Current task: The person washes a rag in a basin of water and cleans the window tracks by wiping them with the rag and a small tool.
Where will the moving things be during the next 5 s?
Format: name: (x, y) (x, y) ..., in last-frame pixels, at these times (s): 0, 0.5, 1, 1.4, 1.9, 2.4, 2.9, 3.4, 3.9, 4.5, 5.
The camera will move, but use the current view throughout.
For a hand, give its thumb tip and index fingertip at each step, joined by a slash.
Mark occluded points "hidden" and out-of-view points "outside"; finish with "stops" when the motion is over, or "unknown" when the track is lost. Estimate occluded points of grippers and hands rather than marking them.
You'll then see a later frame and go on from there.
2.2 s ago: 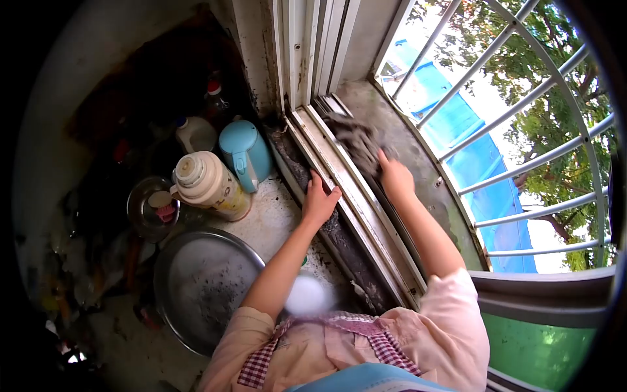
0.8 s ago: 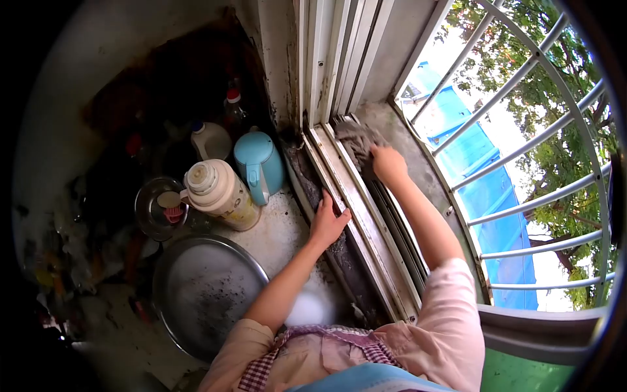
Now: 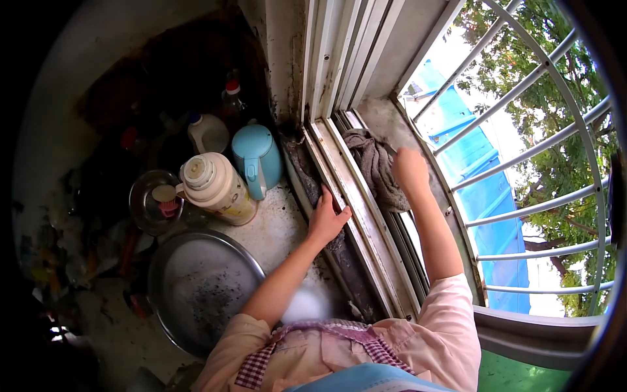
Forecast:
gray-brown rag: (377, 169) (369, 160) (365, 155) (369, 132) (359, 126) (395, 185) (375, 165) stops
right hand: (404, 153)/(405, 156) (374, 135)/(374, 136) (368, 123)/(367, 122) (375, 90)/(380, 96) (363, 107)/(364, 108) (397, 156)/(398, 161) (386, 122)/(385, 126) (362, 106)/(364, 108) (364, 108)/(365, 111) (362, 123)/(365, 124) (362, 121)/(362, 123)

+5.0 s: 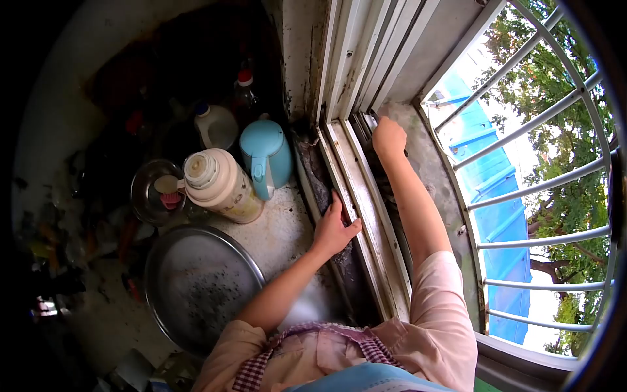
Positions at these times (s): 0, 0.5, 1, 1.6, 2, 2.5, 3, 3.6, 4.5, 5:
small dark-handled scraping tool: (374, 119) (373, 116) (376, 117) (373, 115) (382, 105) (374, 115) (374, 115) (375, 116) (376, 116) (418, 251)
right hand: (382, 126)/(382, 128) (378, 122)/(378, 124) (384, 125)/(383, 126) (377, 120)/(378, 123) (385, 113)/(386, 119) (382, 123)/(382, 124) (381, 121)/(380, 124) (374, 124)/(375, 128) (371, 117)/(373, 131) (422, 244)/(410, 262)

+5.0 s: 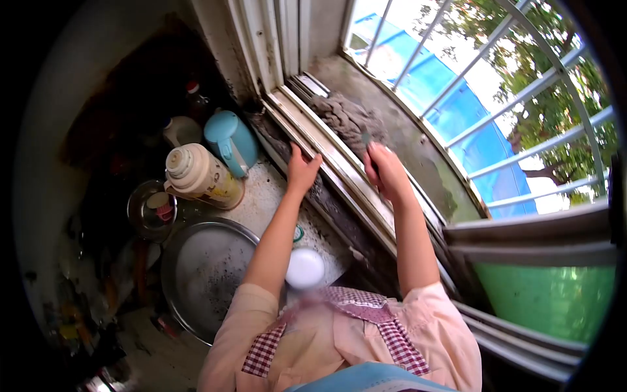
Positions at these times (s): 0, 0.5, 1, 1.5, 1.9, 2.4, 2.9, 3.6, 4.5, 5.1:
gray-brown rag: (348, 120) (348, 120) (348, 120) (348, 120) (348, 120) (348, 120) (336, 114) (310, 91) (333, 114) (319, 102)
small dark-handled scraping tool: (370, 152) (386, 254) (390, 313) (390, 345) hidden hidden hidden hidden hidden hidden
right hand: (370, 145)/(368, 164) (403, 351)/(401, 355) (406, 331)/(402, 346) (399, 336)/(396, 341) (401, 341)/(399, 353) (388, 264)/(386, 240) (344, 110)/(343, 112) (320, 88)/(320, 89) (322, 86)/(318, 82) (320, 83)/(321, 82)

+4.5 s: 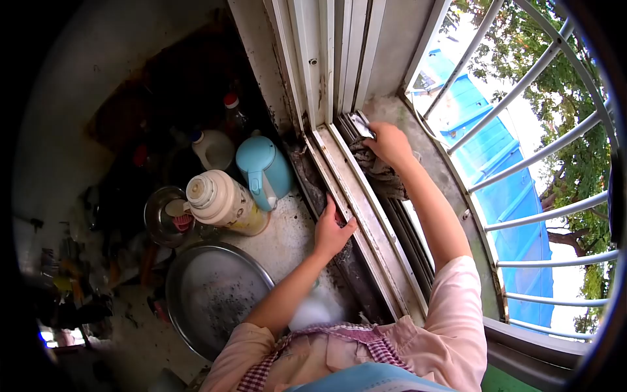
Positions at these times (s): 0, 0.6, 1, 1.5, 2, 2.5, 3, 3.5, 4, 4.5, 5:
gray-brown rag: (380, 169) (367, 150) (359, 136) (378, 159) (378, 159) (374, 161) (376, 159) (371, 162) (370, 159) (373, 160) (367, 160)
right hand: (375, 137)/(371, 131) (374, 132)/(375, 130) (365, 126)/(366, 126) (371, 121)/(368, 121) (372, 128)/(371, 126) (364, 125)/(367, 123) (371, 129)/(370, 126) (358, 119)/(358, 119) (359, 120)/(359, 121) (360, 122)/(361, 122) (355, 120)/(355, 121)

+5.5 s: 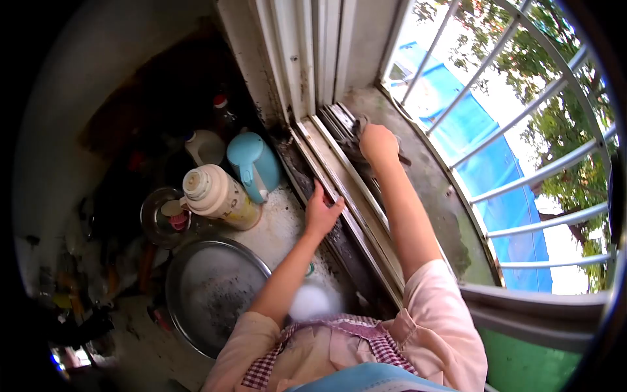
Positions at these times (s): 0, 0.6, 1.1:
gray-brown rag: (362, 150) (387, 153) (411, 194)
small dark-handled scraping tool: (403, 159) (425, 302) (440, 333)
steel wool scrubber: (334, 232) (408, 294) (419, 331)
left hand: (342, 198)/(321, 177) (403, 173)/(397, 144) (409, 203)/(406, 190)
right hand: (363, 136)/(365, 137) (413, 295)/(420, 288) (429, 327)/(436, 322)

